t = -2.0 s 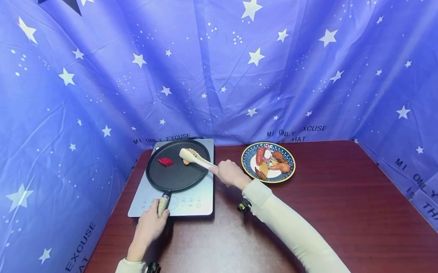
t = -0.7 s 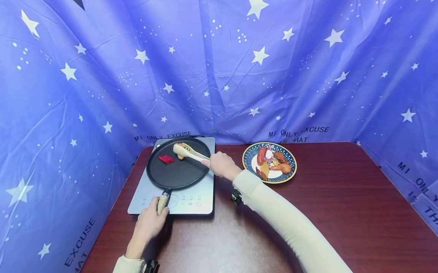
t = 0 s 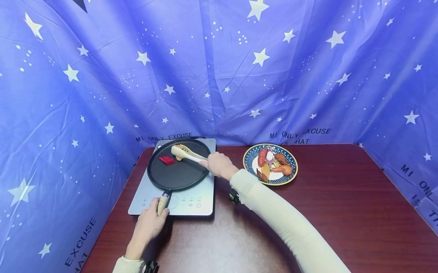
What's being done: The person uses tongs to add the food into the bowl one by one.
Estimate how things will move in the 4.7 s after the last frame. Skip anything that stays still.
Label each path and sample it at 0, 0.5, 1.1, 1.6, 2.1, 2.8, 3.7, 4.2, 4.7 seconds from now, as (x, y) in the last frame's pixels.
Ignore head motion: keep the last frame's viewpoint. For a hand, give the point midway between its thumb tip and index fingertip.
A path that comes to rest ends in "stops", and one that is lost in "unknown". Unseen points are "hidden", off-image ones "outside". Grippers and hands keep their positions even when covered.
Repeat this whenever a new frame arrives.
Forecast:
cream kitchen tongs: (192, 156) (190, 156) (187, 156) (195, 150) (227, 147) (259, 158) (280, 181) stops
right hand: (210, 166) (208, 165) (206, 165) (214, 160) (246, 157) (278, 169) (301, 195) (304, 193) (302, 191)

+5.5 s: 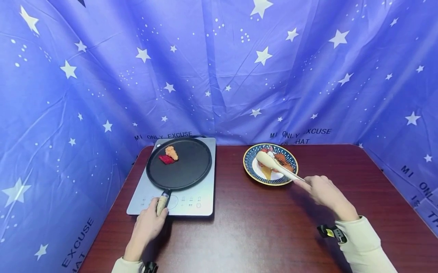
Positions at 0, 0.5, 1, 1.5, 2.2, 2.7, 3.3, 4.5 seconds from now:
cream kitchen tongs: (284, 171) (273, 168) (260, 167) (246, 166) (224, 171) (221, 171) (218, 169) (210, 164)
small brown chicken wing: (264, 159) (251, 154) (239, 154) (225, 153) (202, 160) (201, 161) (199, 160) (193, 159)
right hand: (306, 187) (294, 183) (280, 184) (268, 182) (245, 186) (242, 186) (238, 182) (227, 174)

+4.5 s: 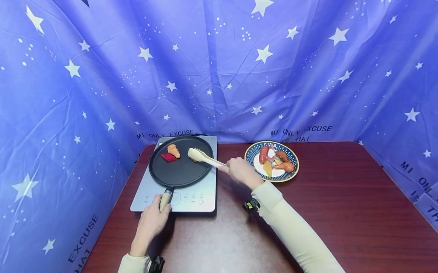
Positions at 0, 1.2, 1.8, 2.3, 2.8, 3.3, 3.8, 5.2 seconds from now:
cream kitchen tongs: (212, 162) (207, 157) (205, 156) (203, 155) (202, 154) (201, 153) (200, 153) (218, 146)
small brown chicken wing: (195, 156) (191, 153) (189, 151) (188, 150) (187, 149) (186, 148) (185, 148) (182, 148)
right hand: (229, 171) (223, 167) (219, 163) (218, 162) (217, 162) (215, 162) (214, 162) (234, 156)

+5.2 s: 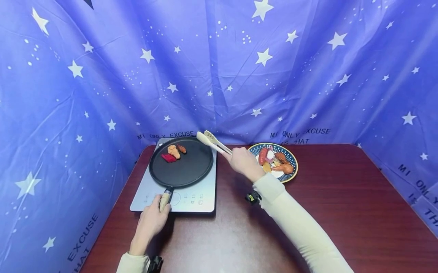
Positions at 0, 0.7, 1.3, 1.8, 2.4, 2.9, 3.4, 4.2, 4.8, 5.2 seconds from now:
cream kitchen tongs: (218, 146) (254, 153) (271, 159) (275, 162) (274, 163) (271, 165) (266, 163) (272, 168) stops
right hand: (234, 157) (269, 163) (286, 173) (292, 177) (291, 179) (288, 180) (285, 179) (290, 186) (286, 182) (289, 181)

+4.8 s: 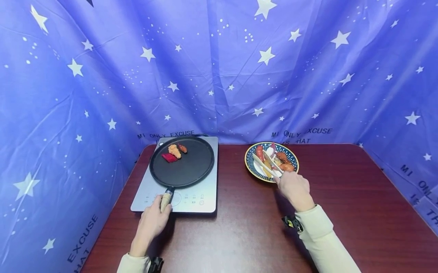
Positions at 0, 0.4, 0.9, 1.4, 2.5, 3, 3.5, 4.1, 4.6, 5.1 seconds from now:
cream kitchen tongs: (270, 167) (271, 168) (271, 167) (271, 167) (277, 170) (276, 167) (271, 165) (260, 161) (245, 158) (231, 159)
red sausage: (259, 154) (258, 155) (258, 155) (256, 156) (257, 158) (255, 154) (249, 152) (238, 147) (223, 146) (209, 148)
right hand: (288, 182) (291, 181) (290, 180) (290, 179) (293, 183) (292, 180) (287, 179) (277, 175) (264, 173) (249, 173)

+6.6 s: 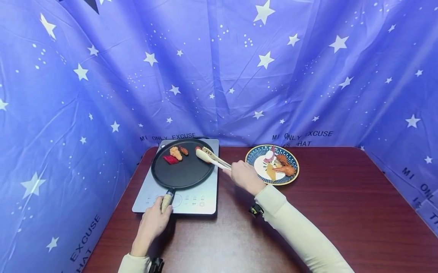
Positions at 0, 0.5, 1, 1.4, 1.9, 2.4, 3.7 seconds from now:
cream kitchen tongs: (218, 162) (216, 159) (213, 157) (212, 156) (211, 156) (209, 155) (204, 152)
red sausage: (203, 153) (201, 152) (200, 150) (200, 149) (199, 149) (197, 148) (194, 145)
right hand: (235, 173) (232, 170) (230, 168) (228, 166) (227, 166) (225, 165) (220, 162)

